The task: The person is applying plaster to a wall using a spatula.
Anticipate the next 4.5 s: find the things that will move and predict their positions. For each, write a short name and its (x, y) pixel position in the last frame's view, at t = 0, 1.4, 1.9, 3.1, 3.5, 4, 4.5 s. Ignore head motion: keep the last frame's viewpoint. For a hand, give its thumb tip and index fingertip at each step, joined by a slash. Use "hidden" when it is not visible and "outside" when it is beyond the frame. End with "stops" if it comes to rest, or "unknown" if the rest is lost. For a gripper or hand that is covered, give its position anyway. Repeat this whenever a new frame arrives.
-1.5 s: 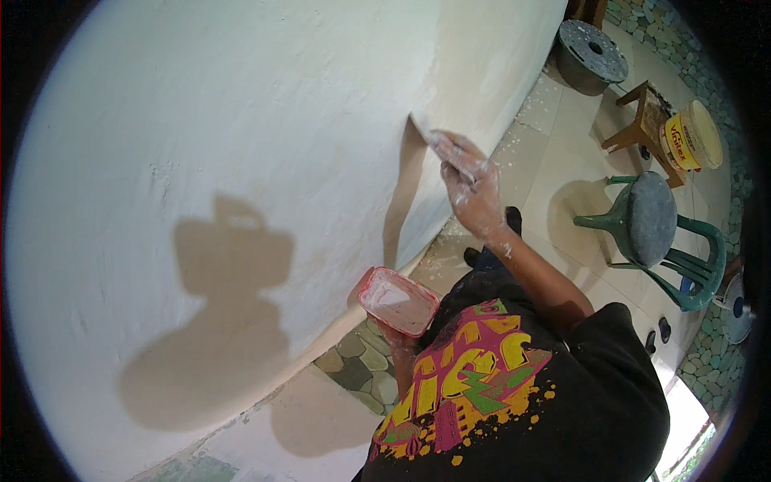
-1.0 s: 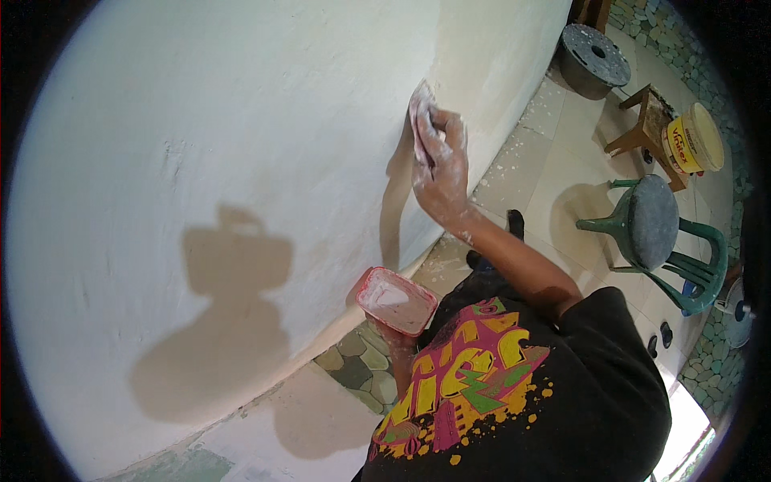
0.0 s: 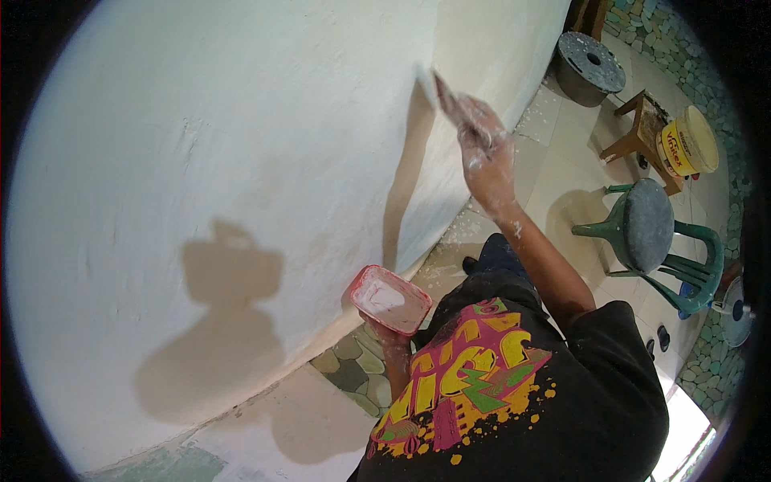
red plastic plaster tub: (390, 300) (391, 311) (386, 316) (387, 303) (388, 307) (393, 295) (401, 308)
flat red plaster spatula: (448, 101) (445, 115) (471, 74) (450, 93) (413, 130) (435, 134) (444, 133)
left hand: (356, 306)/(378, 282) (361, 323)/(380, 297) (360, 327)/(376, 302) (360, 311)/(378, 287) (358, 319)/(375, 293) (365, 300)/(386, 278) (372, 321)/(389, 293)
right hand: (459, 134)/(442, 103) (456, 142)/(445, 119) (475, 96)/(470, 78) (459, 132)/(443, 93) (416, 151)/(405, 123) (447, 158)/(428, 133) (458, 149)/(434, 127)

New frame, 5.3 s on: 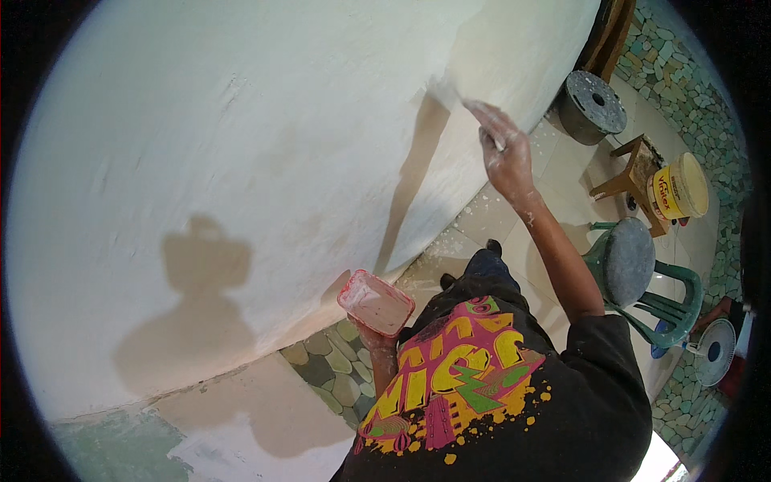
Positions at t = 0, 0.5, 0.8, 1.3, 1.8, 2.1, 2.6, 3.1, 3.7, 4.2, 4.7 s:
red plastic plaster tub: (376, 302) (381, 301) (377, 301) (379, 295) (371, 296) (373, 292) (385, 283) (379, 291) (377, 294) (380, 287) (390, 276)
flat red plaster spatula: (472, 111) (413, 141) (452, 97) (455, 113) (429, 157) (469, 107) (433, 148) (444, 147) (450, 144) (426, 162) (447, 149)
left hand: (347, 312)/(366, 287) (350, 308)/(371, 283) (347, 308)/(368, 284) (345, 304)/(365, 280) (338, 305)/(359, 279) (338, 299)/(359, 276) (349, 282)/(373, 261) (347, 295)/(370, 271) (345, 302)/(364, 277) (345, 289)/(367, 267) (350, 276)/(374, 253)
right hand: (476, 134)/(462, 107) (436, 160)/(420, 132) (458, 123)/(452, 94) (456, 139)/(453, 113) (435, 172)/(427, 150) (472, 133)/(468, 108) (447, 163)/(429, 132) (453, 164)/(440, 143) (466, 157)/(446, 137) (447, 174)/(427, 145) (448, 172)/(432, 153)

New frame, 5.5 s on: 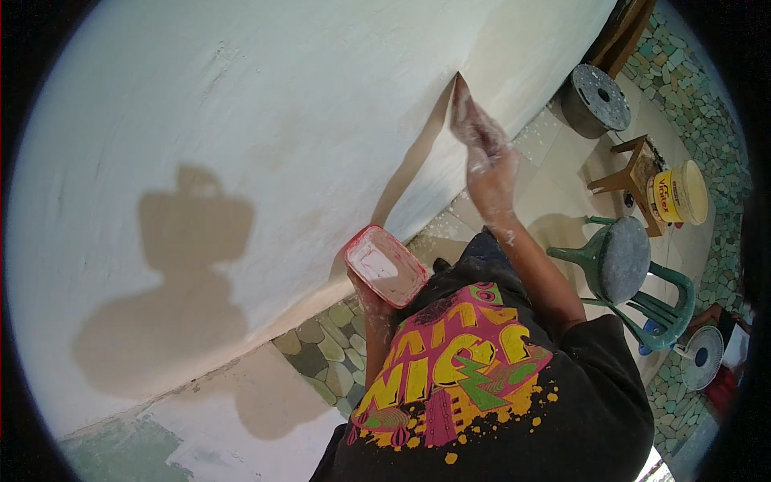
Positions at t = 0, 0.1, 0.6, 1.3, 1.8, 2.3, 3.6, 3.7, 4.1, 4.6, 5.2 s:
red plastic plaster tub: (385, 266) (386, 266) (387, 266) (386, 267) (387, 266) (386, 266) (389, 267) (389, 266) (395, 264) (404, 261) (410, 258)
flat red plaster spatula: (464, 111) (441, 129) (459, 128) (454, 163) (438, 143) (435, 165) (419, 161) (450, 135) (451, 140) (455, 135) (415, 147)
left hand: (345, 262)/(368, 241) (346, 260)/(368, 240) (347, 263)/(371, 241) (346, 262)/(370, 243) (345, 258)/(372, 239) (346, 258)/(372, 240) (349, 258)/(373, 237) (350, 257)/(372, 238) (356, 255)/(378, 236) (364, 253)/(388, 232) unknown
right hand: (464, 144)/(462, 107) (450, 159)/(444, 120) (467, 146)/(461, 129) (459, 180)/(451, 154) (447, 166)/(434, 134) (444, 175)/(432, 152) (438, 189)/(422, 149) (451, 172)/(438, 132) (463, 159)/(442, 128) (475, 154)/(452, 131) (443, 168)/(417, 134)

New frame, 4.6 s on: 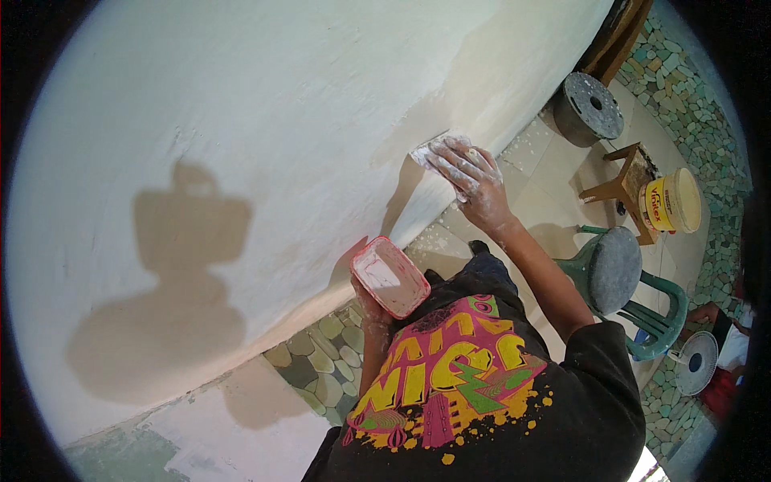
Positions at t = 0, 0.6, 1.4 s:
flat red plaster spatula: (438, 157) (394, 175) (445, 110)
right hand: (459, 176)/(434, 154) (423, 195)/(395, 163) (448, 150)/(434, 116)

